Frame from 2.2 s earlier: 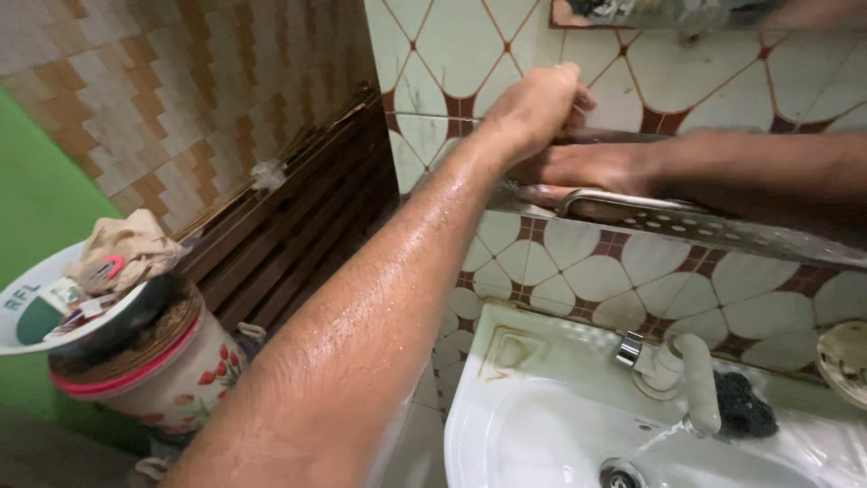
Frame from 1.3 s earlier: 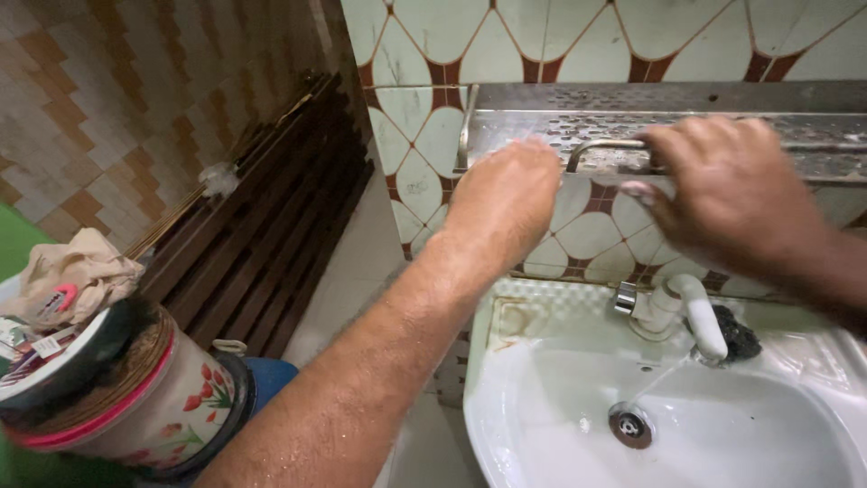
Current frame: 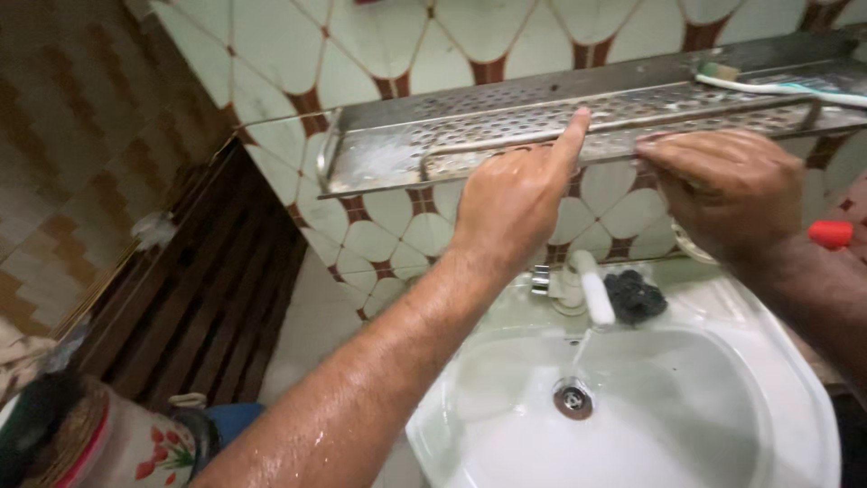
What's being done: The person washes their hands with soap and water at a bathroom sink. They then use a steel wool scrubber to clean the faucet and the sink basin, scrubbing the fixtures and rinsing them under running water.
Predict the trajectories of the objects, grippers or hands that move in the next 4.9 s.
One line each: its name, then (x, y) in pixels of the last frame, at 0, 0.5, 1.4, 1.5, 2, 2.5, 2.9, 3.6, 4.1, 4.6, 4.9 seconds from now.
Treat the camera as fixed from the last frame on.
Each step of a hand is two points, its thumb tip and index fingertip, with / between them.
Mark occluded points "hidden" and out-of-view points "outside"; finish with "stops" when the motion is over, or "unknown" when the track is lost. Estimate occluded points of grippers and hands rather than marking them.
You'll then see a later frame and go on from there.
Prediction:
white swivel faucet: (591, 287) (591, 287) (591, 287) (591, 287) (591, 287) (591, 287) (591, 287) (591, 287) (591, 287) (549, 247) (557, 248)
left hand: (547, 176)/(579, 109) (534, 247)/(552, 201) (355, 142)/(384, 94) (352, 140)/(380, 94) (319, 151)/(358, 106) (315, 170)/(395, 102) (405, 131)/(444, 86) (469, 219)/(492, 214) (524, 315)/(534, 309) (533, 274)/(544, 248) (557, 249)/(561, 265)
right hand: (644, 159)/(645, 153) (852, 150)/(737, 128) (710, 122)/(640, 66) (676, 102)/(607, 48) (564, 100)/(499, 60) (668, 85)/(567, 47) (729, 93)/(622, 55) (656, 229)/(642, 227) (582, 286)/(584, 292) (589, 258)/(596, 246) (564, 256)/(579, 285)

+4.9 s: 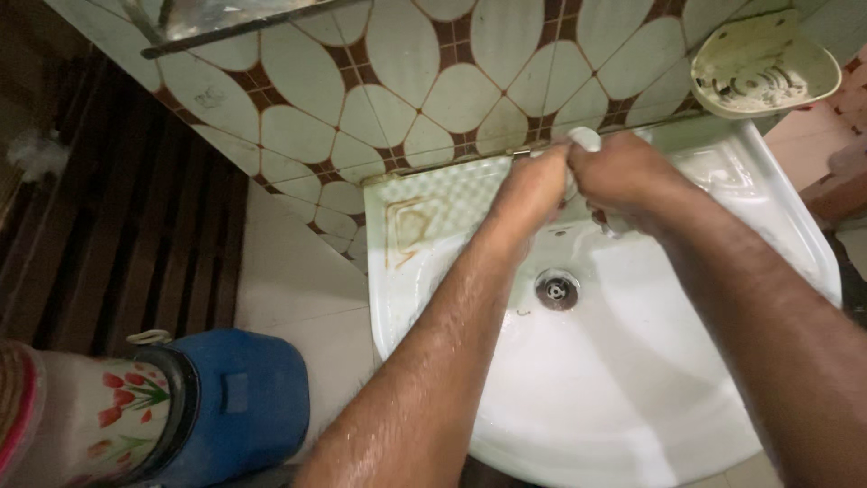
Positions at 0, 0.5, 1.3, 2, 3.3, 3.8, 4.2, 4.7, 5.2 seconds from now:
steel wool scrubber: (613, 149) (613, 149) (613, 149) (613, 149) (613, 149) (613, 149) (612, 161) (651, 180) (545, 159)
white swivel faucet: (585, 152) (572, 189) (565, 168) (559, 148) (565, 165) (565, 165) (565, 165) (565, 165) (524, 135)
left hand: (559, 147)/(558, 165) (580, 127)/(590, 144) (608, 186)/(608, 198) (514, 176)/(520, 137) (521, 189)/(516, 173) (558, 210)/(580, 220) (542, 199)/(565, 212) (507, 174)/(542, 194) (541, 149)/(579, 145)
right hand: (566, 154)/(581, 188) (576, 236)/(587, 181) (550, 151)/(557, 145) (545, 157)/(579, 164) (577, 205)/(577, 214) (562, 245)/(556, 221) (606, 184)/(625, 136) (693, 163)/(643, 156) (552, 160)/(582, 143)

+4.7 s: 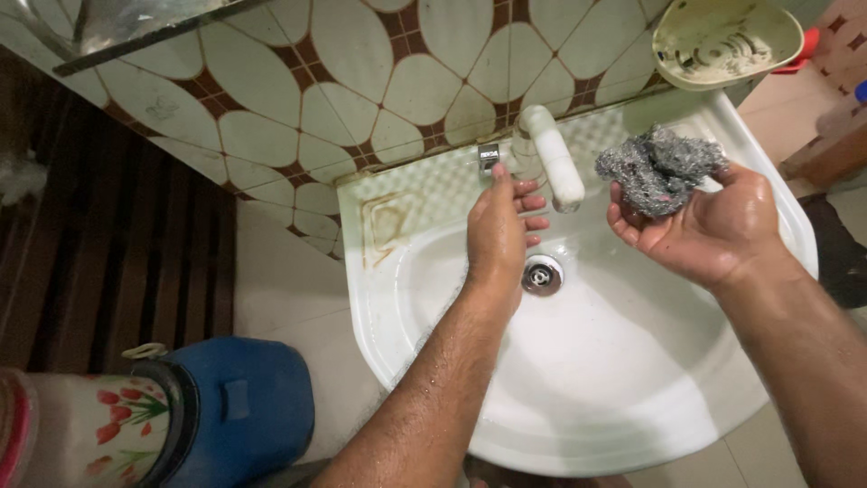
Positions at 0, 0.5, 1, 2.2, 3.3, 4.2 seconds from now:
steel wool scrubber: (658, 169) (557, 148) (545, 112) (573, 168) (577, 176) (527, 152)
white swivel faucet: (551, 155) (524, 125) (559, 184) hidden (565, 183) hidden
left hand: (505, 168)/(541, 188) (539, 141)/(578, 137) (533, 140)/(581, 140) (568, 99)/(583, 117) (530, 168)/(554, 111) (542, 156)/(548, 144)
right hand: (695, 152)/(644, 146) (551, 153)/(582, 134) (529, 118)/(570, 107) (544, 184)/(581, 146) (541, 147)/(543, 154) (546, 184)/(566, 176)

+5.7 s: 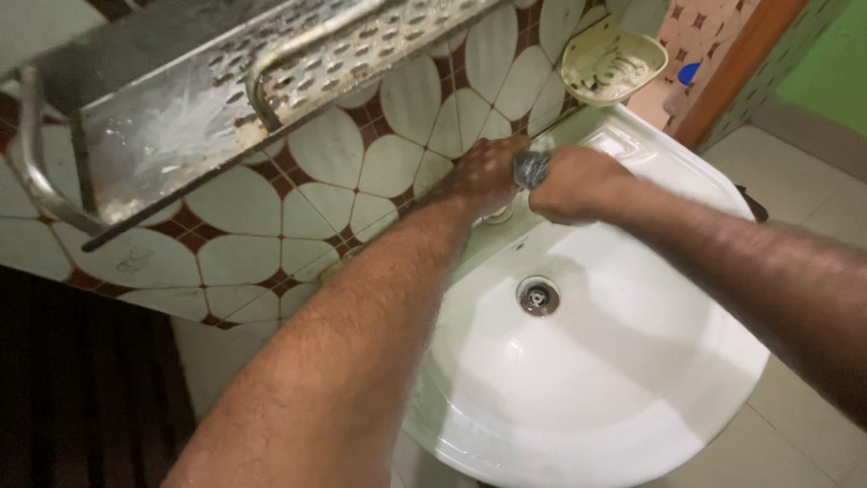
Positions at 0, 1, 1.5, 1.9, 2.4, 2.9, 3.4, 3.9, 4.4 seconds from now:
steel wool scrubber: (532, 168) (560, 203) (518, 169) (563, 196) (518, 177) (568, 200) (529, 177) (543, 201) (625, 212)
white swivel faucet: hidden (541, 196) (540, 192) (539, 189) (541, 188) (543, 188) (531, 179) (519, 171) (541, 177)
right hand: (543, 202)/(547, 202) (531, 210)/(528, 212) (548, 194)/(550, 181) (535, 199)/(525, 200) (543, 177)/(536, 164) (539, 196)/(526, 196) (549, 209)/(555, 207) (550, 198)/(533, 162) (647, 169)/(621, 179)

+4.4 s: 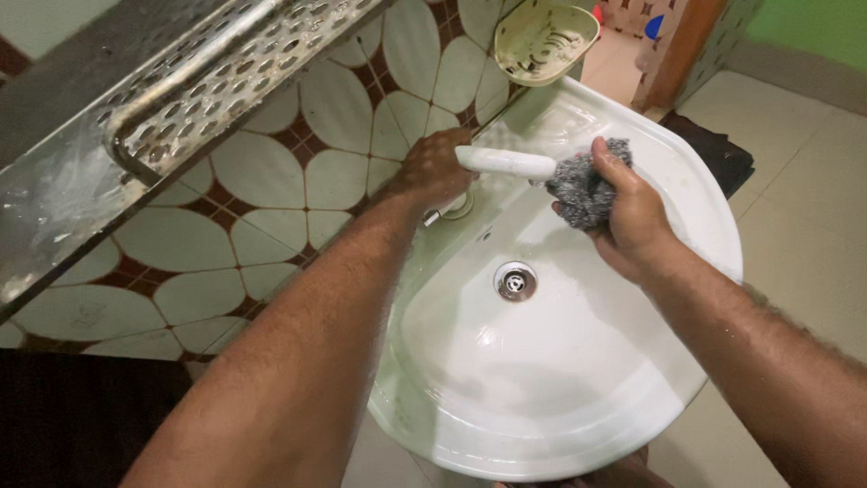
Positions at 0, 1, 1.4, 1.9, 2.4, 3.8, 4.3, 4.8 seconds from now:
steel wool scrubber: (587, 187) (540, 182) (509, 162) (530, 210) (491, 184) (458, 174) (511, 180) (505, 180)
white swivel faucet: (504, 163) (495, 172) (478, 167) (504, 186) (482, 169) hidden (522, 189) (489, 174)
left hand: (479, 173)/(473, 151) (465, 177)/(474, 152) (478, 167)/(480, 160) (468, 181)/(480, 170) (485, 183)/(483, 156) (499, 175)/(481, 152) (495, 181)/(476, 141) (492, 196)/(486, 160)
right hand: (600, 141)/(579, 154) (526, 165)/(518, 161) (485, 162)/(519, 176) (500, 170)/(491, 189) (516, 198)/(515, 173) (476, 184)/(484, 171) (478, 175)/(488, 179) (493, 190)/(503, 192)

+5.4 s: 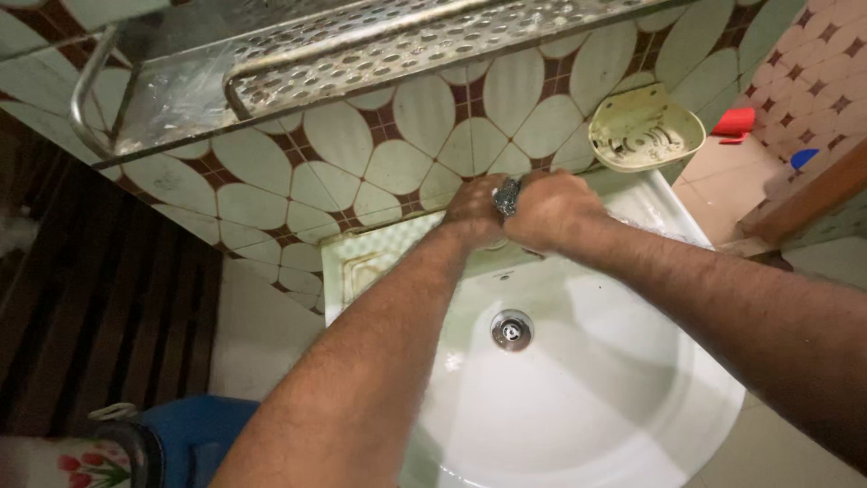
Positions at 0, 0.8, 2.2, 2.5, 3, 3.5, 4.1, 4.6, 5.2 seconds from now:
steel wool scrubber: (507, 198) (528, 203) (523, 206) (513, 219) (520, 206) (539, 254) (533, 258) (548, 249) (529, 218)
white swivel faucet: (516, 202) (510, 191) (515, 195) (511, 201) (510, 195) (527, 220) (523, 215) (534, 217) (525, 201)
left hand: (521, 223)/(512, 184) (523, 217)/(518, 186) (520, 222)/(523, 190) (520, 214)/(520, 187) (513, 215)/(516, 188) (518, 228)/(513, 200) (516, 230)/(520, 200) (529, 226)/(528, 196) (521, 222)/(530, 196)
right hand: (525, 222)/(544, 219) (527, 225)/(536, 222) (541, 231)/(548, 218) (534, 217)/(538, 208) (525, 235)/(542, 214) (517, 232)/(512, 231) (511, 243)/(517, 241) (522, 248)/(528, 245) (525, 252)/(537, 239)

